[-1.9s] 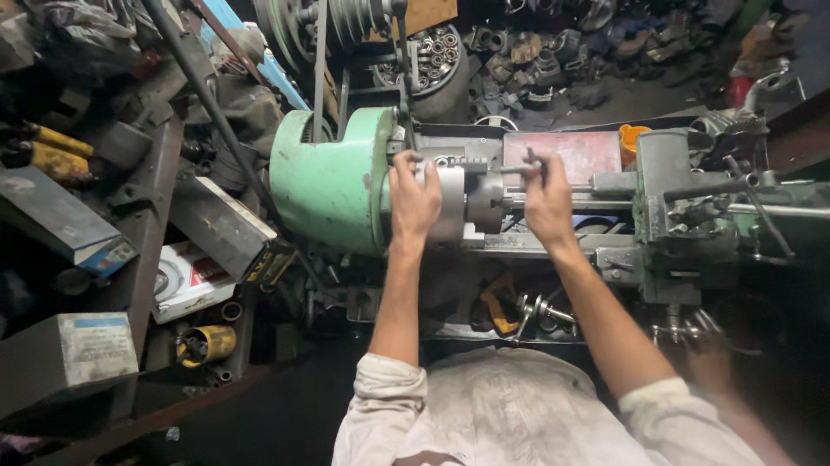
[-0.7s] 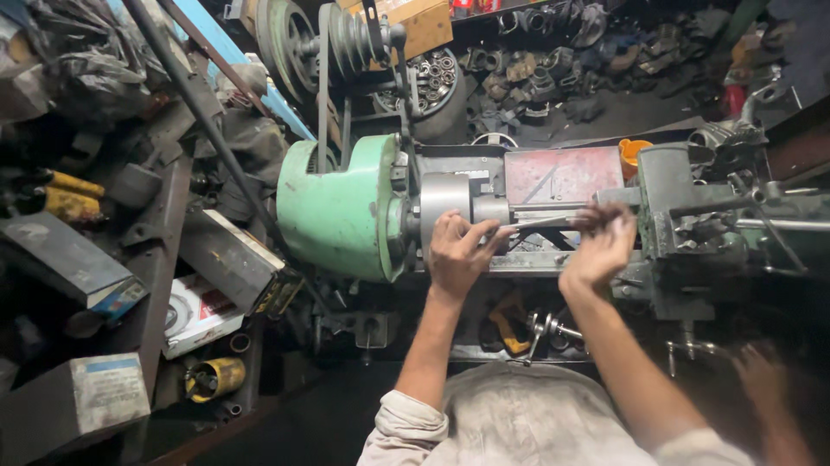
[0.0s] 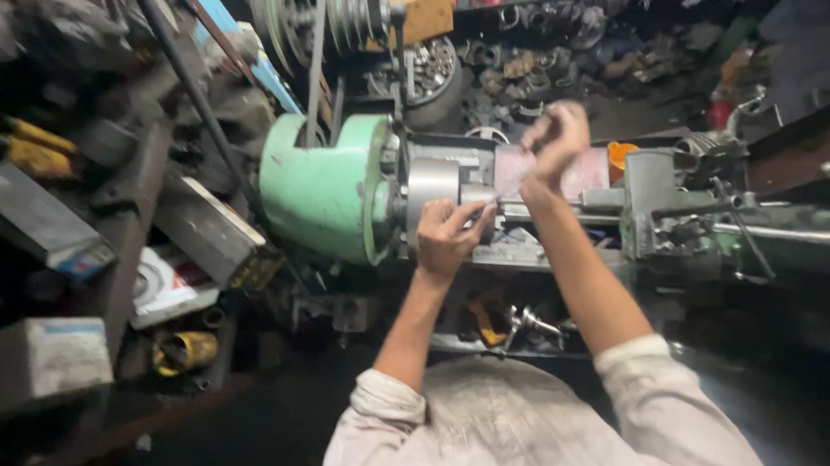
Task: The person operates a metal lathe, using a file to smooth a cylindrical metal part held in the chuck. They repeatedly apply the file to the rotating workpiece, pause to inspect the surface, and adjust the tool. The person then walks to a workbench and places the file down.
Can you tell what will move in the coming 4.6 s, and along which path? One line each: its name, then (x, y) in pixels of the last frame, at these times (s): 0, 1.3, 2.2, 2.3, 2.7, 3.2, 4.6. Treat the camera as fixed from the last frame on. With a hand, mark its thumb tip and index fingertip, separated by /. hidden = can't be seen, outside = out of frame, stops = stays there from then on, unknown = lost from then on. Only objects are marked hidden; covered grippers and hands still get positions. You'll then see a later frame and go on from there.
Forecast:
round steel lathe chuck: (433, 192) (438, 209) (438, 209) (438, 209) (438, 209) (438, 209) hidden
small cylindrical metal part: hidden hidden (554, 297) (548, 298) (503, 321) (466, 311) outside
slim dark metal rod: hidden hidden hidden hidden hidden (552, 267) outside
left hand: (491, 203)/(478, 199) (592, 249)/(589, 222) (554, 305)/(550, 299) (548, 306)/(545, 300) (501, 315)/(499, 302) (456, 323)/(474, 314) outside
right hand: (564, 100)/(551, 103) (619, 246)/(617, 239) (568, 295)/(561, 288) (562, 299)/(554, 292) (521, 326)/(516, 315) (543, 268)/(567, 254) outside

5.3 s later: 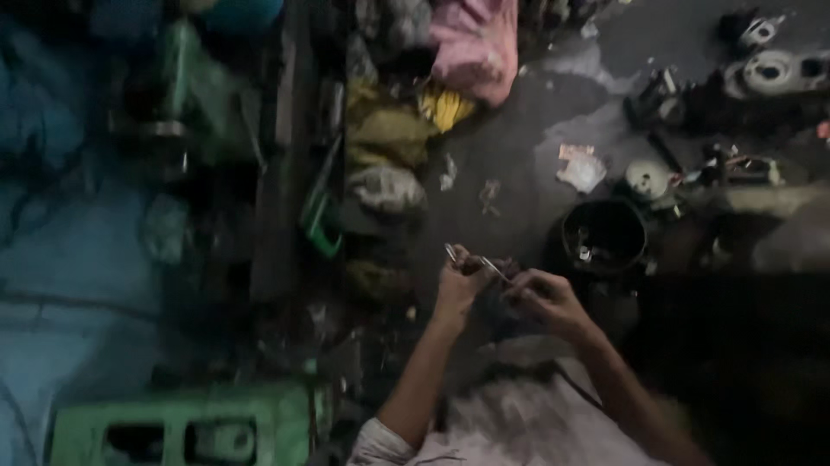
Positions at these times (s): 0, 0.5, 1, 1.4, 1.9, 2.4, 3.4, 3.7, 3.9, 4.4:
small cylindrical metal part: (451, 254) (436, 291) (501, 274) (581, 273) (592, 293) (610, 295) (652, 293) (705, 300) (728, 331) (766, 338)
slim dark metal rod: (497, 271) (506, 283) (553, 299) (632, 320) (613, 345) (602, 323) (632, 311) (667, 309) (673, 333) (702, 337)
left hand: (494, 274)/(486, 266) (428, 286)/(441, 303) (499, 274)/(503, 274) (580, 272)/(581, 279) (596, 294)/(592, 292) (609, 300)/(616, 298) (654, 295)/(658, 294) (705, 302)/(710, 303) (724, 334)/(729, 335) (760, 344)/(769, 336)
right hand: (523, 292)/(517, 293) (513, 290)/(500, 287) (552, 297)/(541, 300) (610, 312)/(595, 308) (608, 337)/(596, 333) (599, 321)/(597, 319) (625, 304)/(622, 302) (658, 306)/(659, 302) (669, 330)/(669, 326) (687, 330)/(686, 328)

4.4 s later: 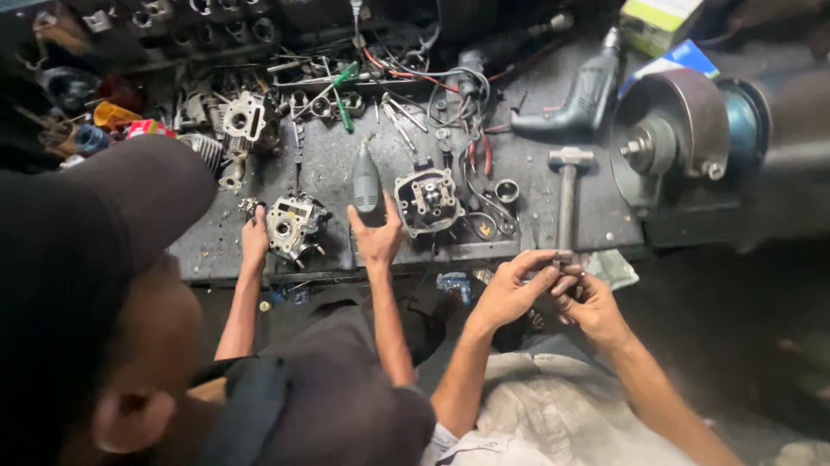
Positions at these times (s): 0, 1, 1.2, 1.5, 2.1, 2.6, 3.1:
small cylindrical metal part: (558, 261) (509, 255) (524, 247) (564, 192) hidden hidden hidden
slim dark metal rod: (577, 287) (556, 269) (568, 265) (617, 212) outside outside outside
left hand: (555, 273)/(563, 256) (502, 254)/(511, 247) (522, 251)/(532, 245) (556, 193)/(576, 188) outside outside (647, 7)/(660, 6)
right hand: (556, 296)/(558, 294) (539, 278)/(538, 279) (544, 272)/(544, 275) (589, 216)/(589, 210) (699, 14)/outside outside outside

